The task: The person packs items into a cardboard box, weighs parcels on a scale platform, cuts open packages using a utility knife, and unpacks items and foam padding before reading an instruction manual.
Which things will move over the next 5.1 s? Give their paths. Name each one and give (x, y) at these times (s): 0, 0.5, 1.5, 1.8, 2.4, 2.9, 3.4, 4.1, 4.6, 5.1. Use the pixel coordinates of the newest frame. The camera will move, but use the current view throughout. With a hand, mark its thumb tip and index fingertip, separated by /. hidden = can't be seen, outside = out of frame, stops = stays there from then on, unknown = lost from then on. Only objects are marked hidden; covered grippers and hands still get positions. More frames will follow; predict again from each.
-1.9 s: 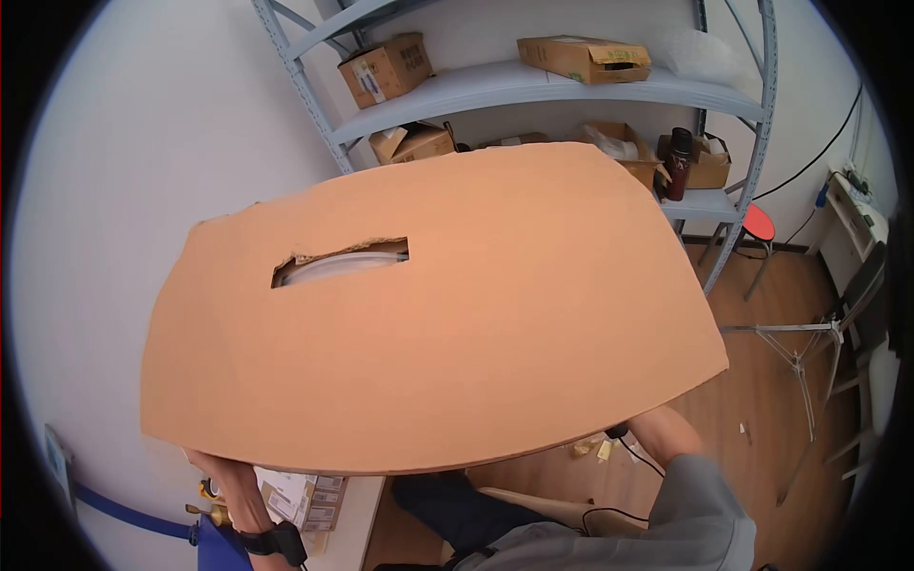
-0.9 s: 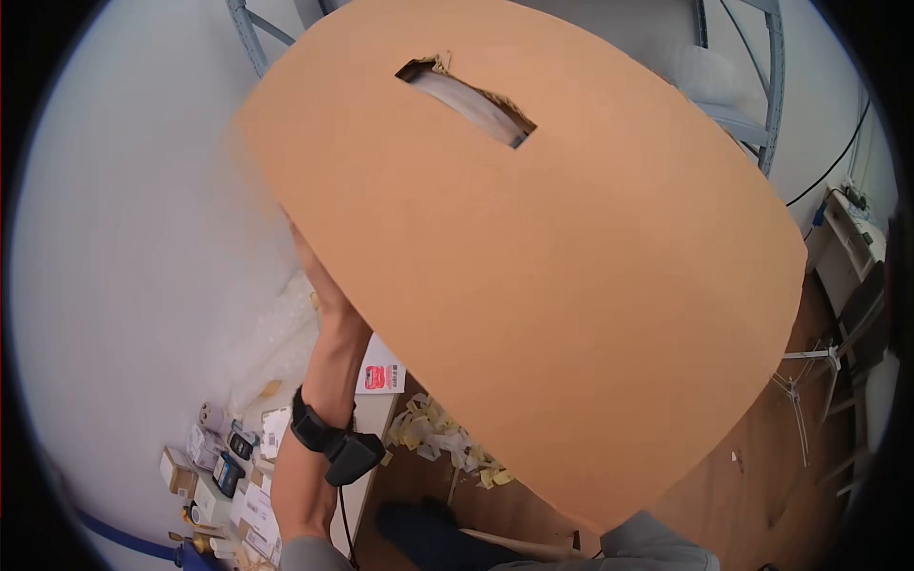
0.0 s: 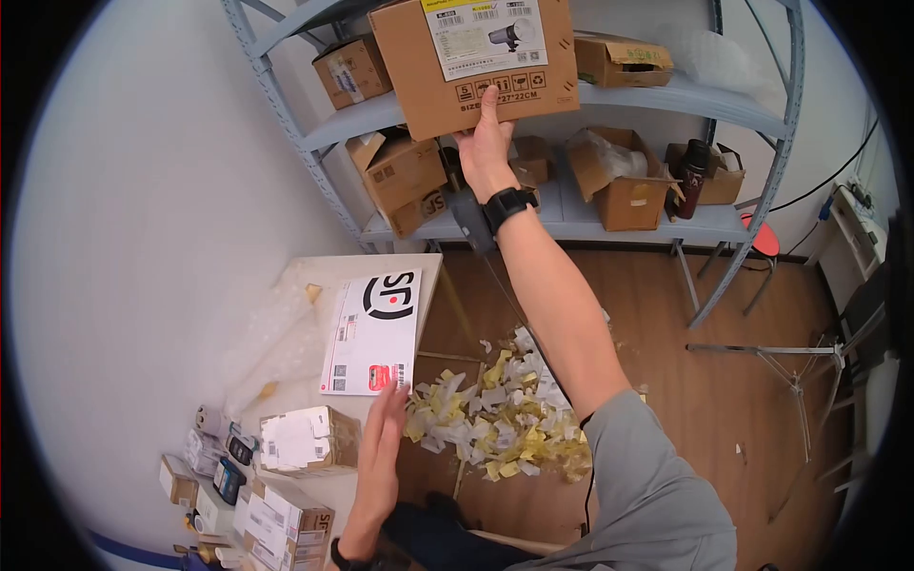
large cardboard box with yellow label: (478, 57) (437, 51) stops
SF cardboard parcel with shipping labels: (283, 525) (283, 525) (295, 511) (282, 521) outside outside stops
left hand: (389, 421)/(392, 384) outside outside outside outside unknown
right hand: (497, 83)/(495, 80) (447, 151)/(444, 161) (309, 507)/(306, 488) (302, 530)/(290, 504) outside/(192, 562) outside (266, 560)/(229, 531) (330, 458)/(302, 420) (254, 533)/(203, 486) outside

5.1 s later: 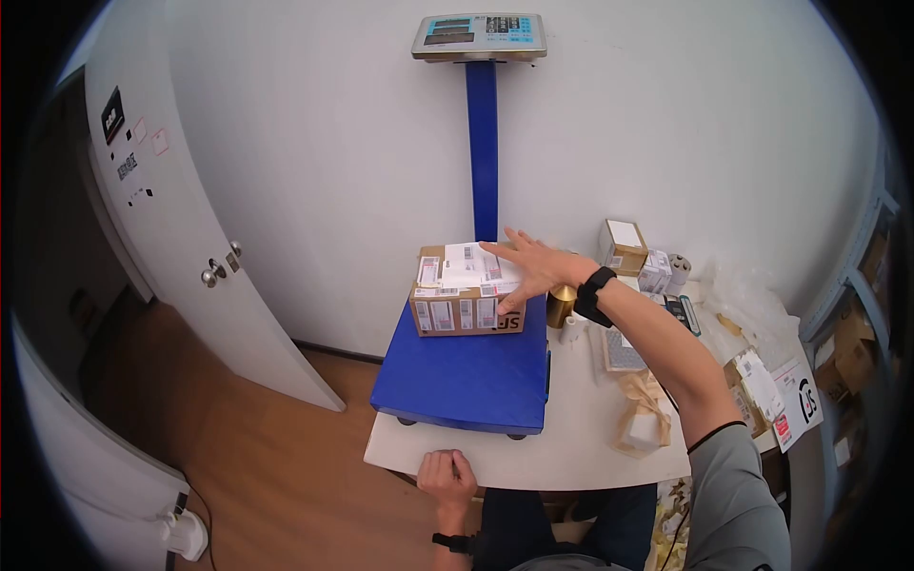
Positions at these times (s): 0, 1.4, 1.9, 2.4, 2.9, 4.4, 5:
SF cardboard parcel with shipping labels: (467, 290) hidden hidden (750, 289) stops
taped cardboard parcel with white top: (753, 391) (753, 391) (753, 391) (724, 369) (685, 340) (455, 352) (454, 348)
small clear bubble-wrap bag: hidden hidden hidden hidden hidden (492, 298) (546, 243)

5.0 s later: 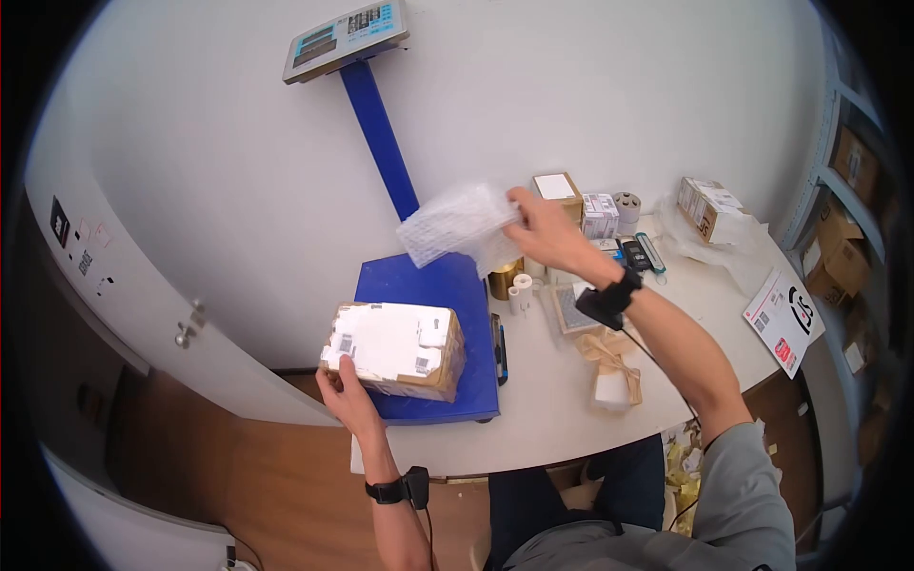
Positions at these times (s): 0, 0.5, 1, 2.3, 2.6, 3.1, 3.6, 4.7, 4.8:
taped cardboard parcel with white top: (394, 350) (392, 313) stops
small clear bubble-wrap bag: (457, 223) (723, 313) (706, 311) stops
white foam box: (614, 377) (614, 377) (614, 377) (575, 373) (578, 373) (575, 376) (585, 391) (579, 388) (579, 386)
beige ribbon: (610, 357) (610, 357) (610, 357) (580, 355) (585, 354) (570, 356) (582, 369) stops
left hand: (341, 356)/(336, 352) (344, 326)/(335, 343) (598, 437)/(563, 403) (572, 403)/(533, 359) (572, 403)/(539, 361) (560, 394)/(531, 365) (558, 392)/(544, 371) (576, 401)/(547, 370) (577, 401)/(547, 371)
right hand: (514, 225)/(510, 203) (729, 336)/(741, 312) (701, 361)/(719, 335) (705, 357)/(720, 336) (706, 358)/(721, 337) (678, 376)/(696, 342) (610, 402)/(618, 353) (587, 404)/(617, 346) (590, 404)/(613, 350)

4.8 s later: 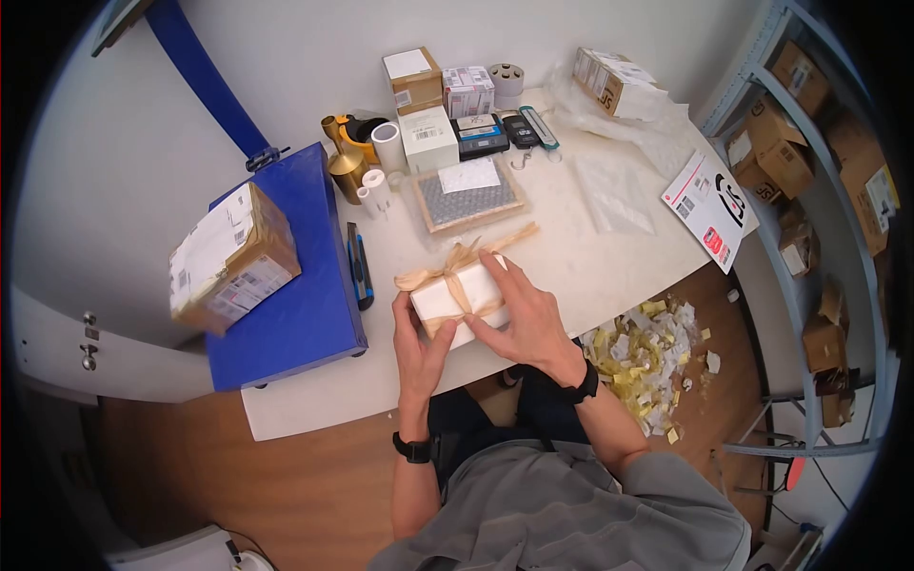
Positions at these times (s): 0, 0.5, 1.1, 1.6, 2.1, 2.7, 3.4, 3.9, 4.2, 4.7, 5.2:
white foam box: (458, 297) (466, 293) (478, 297) (474, 302) (476, 298) (478, 309) (474, 311) (491, 313) (491, 307) (503, 312) (503, 306)
beige ribbon: (456, 270) (461, 270) (475, 270) (471, 287) (477, 274) (477, 277) (483, 283) (505, 284) (505, 280) (518, 272) (535, 292)
left hand: (455, 319)/(414, 284) (469, 333)/(427, 296) (474, 339)/(436, 298) (475, 339)/(436, 294) (474, 335)/(439, 291) (461, 328)/(432, 286) (473, 342)/(440, 302) (501, 339)/(501, 289) (499, 332)/(503, 290) (500, 340)/(496, 293) (509, 339)/(466, 266)
right hand: (472, 321)/(490, 250) (510, 281)/(519, 241) (557, 202)/(558, 201) (489, 259)/(493, 252) (513, 233)/(517, 230) (508, 251)/(502, 242) (509, 277)/(513, 271) (516, 272)/(512, 261) (520, 245)/(529, 243) (612, 235)/(625, 225) (566, 314)/(549, 323)

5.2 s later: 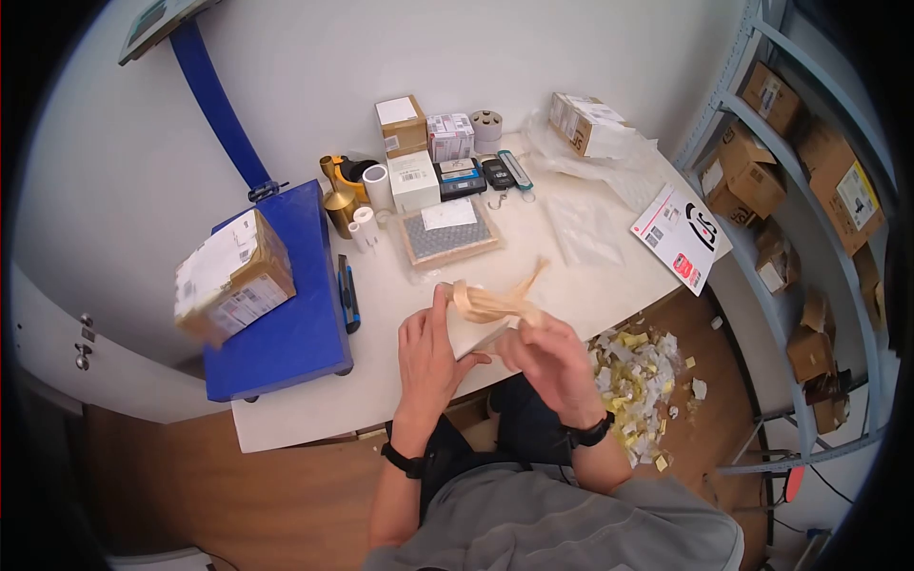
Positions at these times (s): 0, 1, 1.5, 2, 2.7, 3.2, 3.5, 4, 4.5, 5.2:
white foam box: (474, 325) (436, 297) (407, 323) (412, 333) (416, 325) (459, 351) (454, 343) (445, 339) stops
beige ribbon: (494, 303) (513, 297) (535, 296) (524, 288) (553, 276) (575, 256) stops
left hand: (483, 359)/(441, 290) (420, 290)/(402, 269) (376, 325)/(374, 309) (385, 333)/(377, 318) (453, 352)/(396, 325) (400, 348)/(426, 338) (408, 345)/(405, 320) (434, 354)/(382, 320) (445, 360)/(389, 326) (441, 360)/(394, 325)
right hand: (526, 325)/(511, 334) (483, 293)/(481, 269) (556, 273)/(573, 245) (569, 241)/(575, 233) (566, 284)/(570, 257) (474, 374)/(489, 307) (476, 366)/(489, 308) (473, 365)/(485, 319) (484, 358)/(496, 313) (376, 144)/(409, 107)

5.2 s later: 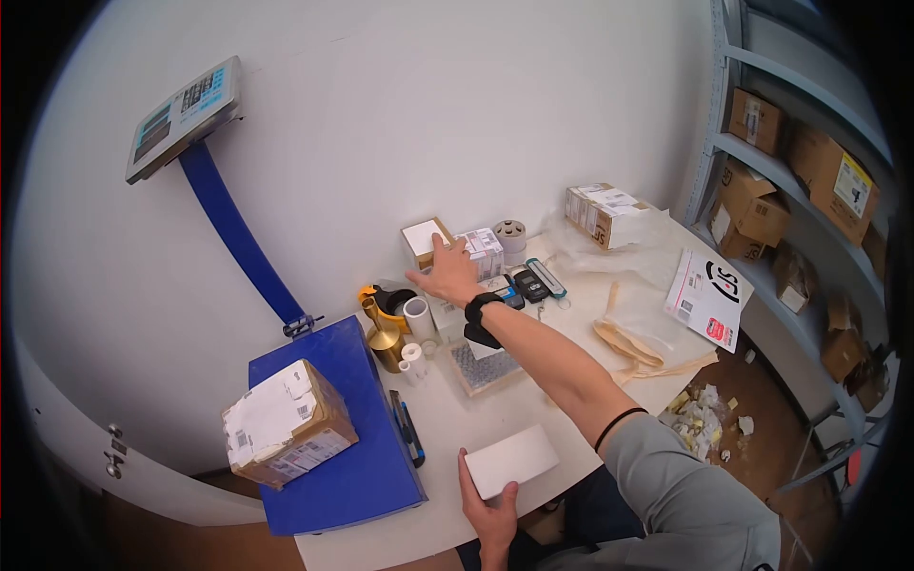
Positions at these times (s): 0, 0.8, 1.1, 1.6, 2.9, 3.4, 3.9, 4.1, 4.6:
white foam box: (510, 461) (513, 460) (514, 461) (515, 463) (478, 473) (478, 474) (467, 442) (471, 405) (525, 384)
small brown box with white label: (427, 243) (479, 232) stops
long white product box: (446, 310) (446, 310) (442, 286) (424, 237) (597, 428) stops
bubble-wrapped wooden frame: (488, 363) (488, 363) (488, 363) (488, 363) (488, 363) (486, 356) (556, 332) (604, 320) (650, 315)
left hand: (514, 481)/(462, 456) (518, 479)/(465, 456) (517, 479)/(464, 456) (517, 477)/(467, 454) (458, 507)/(416, 489) (465, 509)/(419, 493) (453, 476)/(405, 462) (451, 437)/(413, 424) (568, 434)/(526, 389)
right hand: (413, 277)/(439, 234) (490, 254)/(495, 215) (434, 338)/(446, 288) (451, 291)/(455, 237) (545, 350)/(551, 329) (507, 343)/(513, 338) (581, 322)/(574, 307) (626, 311)/(618, 301) (671, 312)/(662, 305)

